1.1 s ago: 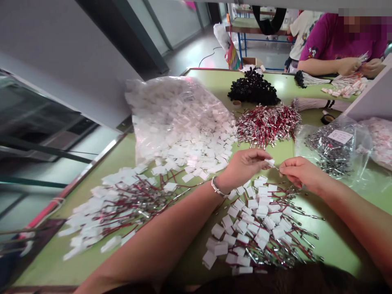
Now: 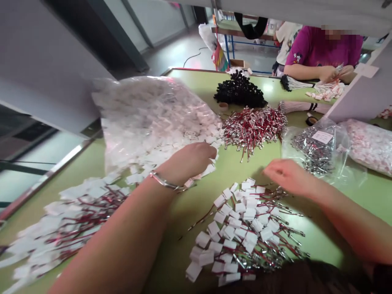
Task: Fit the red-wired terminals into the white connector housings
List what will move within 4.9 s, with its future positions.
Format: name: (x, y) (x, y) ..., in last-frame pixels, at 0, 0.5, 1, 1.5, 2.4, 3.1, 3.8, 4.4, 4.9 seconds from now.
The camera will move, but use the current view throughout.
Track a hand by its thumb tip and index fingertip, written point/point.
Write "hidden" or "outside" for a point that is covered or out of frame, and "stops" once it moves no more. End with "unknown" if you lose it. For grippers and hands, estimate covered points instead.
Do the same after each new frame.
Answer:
red wire with metal terminals: hidden hidden hidden (254, 154) (266, 168) (268, 161) (266, 165) (264, 167) (269, 171)
white connector housing: hidden hidden hidden hidden hidden hidden (244, 157) (253, 162) (259, 167)
right hand: (268, 172)/(273, 183) (296, 150)/(298, 147) (293, 160)/(293, 161) (284, 155)/(284, 159) (264, 169)/(273, 175) (269, 165)/(264, 168) (265, 169)/(267, 175) (264, 169)/(267, 177) (263, 172)/(271, 179)

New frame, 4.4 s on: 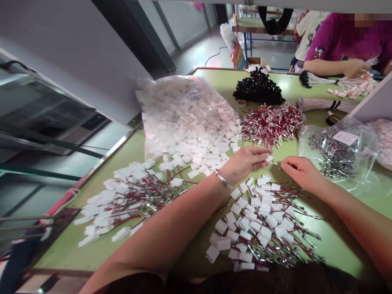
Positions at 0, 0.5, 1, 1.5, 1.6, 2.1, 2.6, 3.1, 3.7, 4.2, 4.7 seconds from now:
clear bag of metal parts: (337, 153) (337, 153) (337, 153) (329, 157) (330, 155) (333, 156) (337, 153) stops
red wire with metal terminals: (281, 164) (286, 169) (278, 183) hidden hidden hidden hidden hidden hidden hidden hidden
white connector housing: (269, 158) (276, 164) (265, 179) hidden hidden hidden hidden hidden hidden hidden hidden
white connector housing: (236, 149) (236, 149) (238, 150) (240, 149) (240, 148) (240, 149) (239, 149) (240, 147) (249, 153) hidden hidden
red wire with metal terminals: hidden hidden hidden hidden hidden hidden hidden hidden hidden (267, 149) (261, 143)
left hand: (268, 157)/(270, 153) (276, 167)/(278, 164) (242, 151)/(243, 148) (241, 150)/(241, 150) (241, 150)/(241, 150) (241, 150)/(241, 149) (240, 151)/(242, 147) (241, 149)/(244, 146) (250, 155)/(255, 153) (262, 157)/(266, 162) (259, 146)/(263, 145)
right hand: (281, 167)/(283, 175) (280, 169)/(288, 177) (275, 180)/(281, 190) (346, 134)/(358, 132) (349, 133)/(353, 137) (353, 127)/(360, 137) (316, 139)/(312, 138) (276, 156)/(276, 157) (286, 151)/(282, 152) (289, 148)/(284, 149) (282, 155)/(278, 156)

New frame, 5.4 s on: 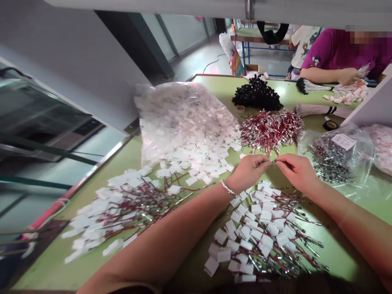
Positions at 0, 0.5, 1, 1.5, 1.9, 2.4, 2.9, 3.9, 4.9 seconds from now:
white connector housing: (243, 156) (244, 157) (245, 157) (246, 158) (263, 160) (266, 168) (269, 171) (268, 182) hidden
red wire with metal terminals: (271, 162) (274, 157) (276, 153) (277, 163) (276, 162) (277, 170) (278, 172) hidden hidden
white connector housing: hidden hidden hidden hidden hidden hidden hidden (247, 157) (261, 161)
left hand: (268, 163)/(268, 170) (264, 158)/(266, 159) (256, 150)/(254, 150) (249, 160)/(249, 155) (262, 159)/(270, 156) (266, 169)/(267, 166) (273, 172)/(272, 171) (248, 159)/(250, 161) (261, 160)/(262, 159)
right hand: (278, 164)/(275, 167) (283, 159)/(283, 164) (282, 162)/(275, 160) (279, 165)/(278, 169) (278, 165)/(276, 169) (278, 171)/(280, 178) (275, 171)/(279, 179) (297, 156)/(296, 161) (283, 161)/(284, 163)

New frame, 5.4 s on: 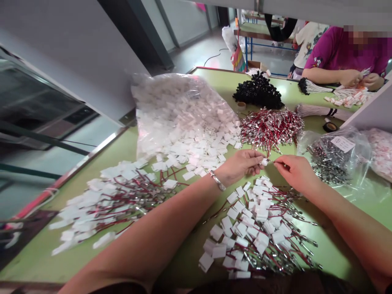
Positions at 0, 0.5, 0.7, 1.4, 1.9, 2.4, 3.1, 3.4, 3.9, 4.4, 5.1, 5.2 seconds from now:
red wire with metal terminals: hidden hidden hidden hidden (261, 151) (272, 164) (274, 170) hidden hidden hidden hidden hidden
left hand: (264, 160)/(265, 161) (267, 164)/(267, 165) (269, 168)/(269, 169) (258, 172)/(252, 172) (261, 155)/(260, 159) (272, 166)/(269, 167) (267, 164)/(262, 166) (245, 147)/(244, 148) (253, 151)/(258, 152) (266, 158)/(266, 161) (271, 160)/(267, 169) (271, 159)/(267, 169)
right hand: (276, 164)/(274, 169) (277, 168)/(276, 173) (274, 170)/(274, 174) (304, 167)/(309, 169) (305, 155)/(303, 158) (278, 164)/(273, 166) (278, 180)/(282, 188) (306, 159)/(308, 166) (307, 161)/(306, 163) (298, 153)/(292, 154) (276, 159)/(272, 160) (276, 161)/(271, 162)

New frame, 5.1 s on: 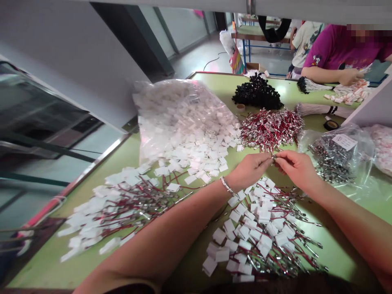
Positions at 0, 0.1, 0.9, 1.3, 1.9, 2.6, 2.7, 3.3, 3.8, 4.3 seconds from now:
red wire with metal terminals: (272, 158) (273, 157) (273, 157) (275, 167) (273, 161) (278, 160) (279, 159) (278, 160) (278, 168) hidden
white connector housing: (239, 148) (239, 148) (239, 148) (239, 148) (239, 148) (240, 149) (241, 150) (267, 160) (270, 169) hidden
left hand: (272, 160)/(268, 170) (271, 160)/(268, 170) (270, 160)/(268, 169) (260, 172)/(267, 174) (270, 158)/(271, 163) (240, 151)/(240, 149) (240, 151)/(241, 147) (266, 162)/(274, 160) (272, 173)/(275, 172) (262, 159)/(272, 161)
right hand: (277, 160)/(272, 160) (277, 161)/(272, 162) (279, 162)/(273, 163) (278, 170)/(281, 178) (280, 166)/(273, 165) (283, 162)/(278, 165) (284, 161)/(279, 163) (284, 161)/(277, 163) (279, 169)/(277, 173) (293, 163)/(300, 172)

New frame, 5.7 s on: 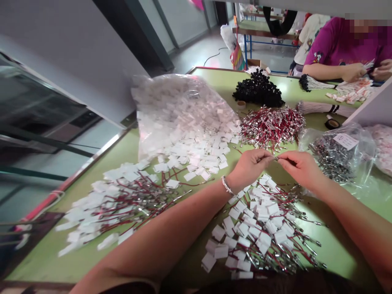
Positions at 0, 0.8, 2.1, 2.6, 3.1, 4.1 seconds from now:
red wire with metal terminals: (273, 158) (275, 162) (281, 158) (279, 161) (280, 166) hidden
white connector housing: hidden hidden (264, 153) (267, 156) (271, 160) hidden
left hand: (271, 159)/(273, 164) (266, 162)/(265, 164) (264, 156)/(269, 150) (266, 159)/(269, 156) (266, 160)/(271, 160) (252, 160)/(250, 166)
right hand: (279, 161)/(274, 164) (286, 162)/(285, 164) (283, 159)/(281, 162) (283, 161)/(280, 166) (281, 165)/(283, 174) (309, 157)/(310, 162)

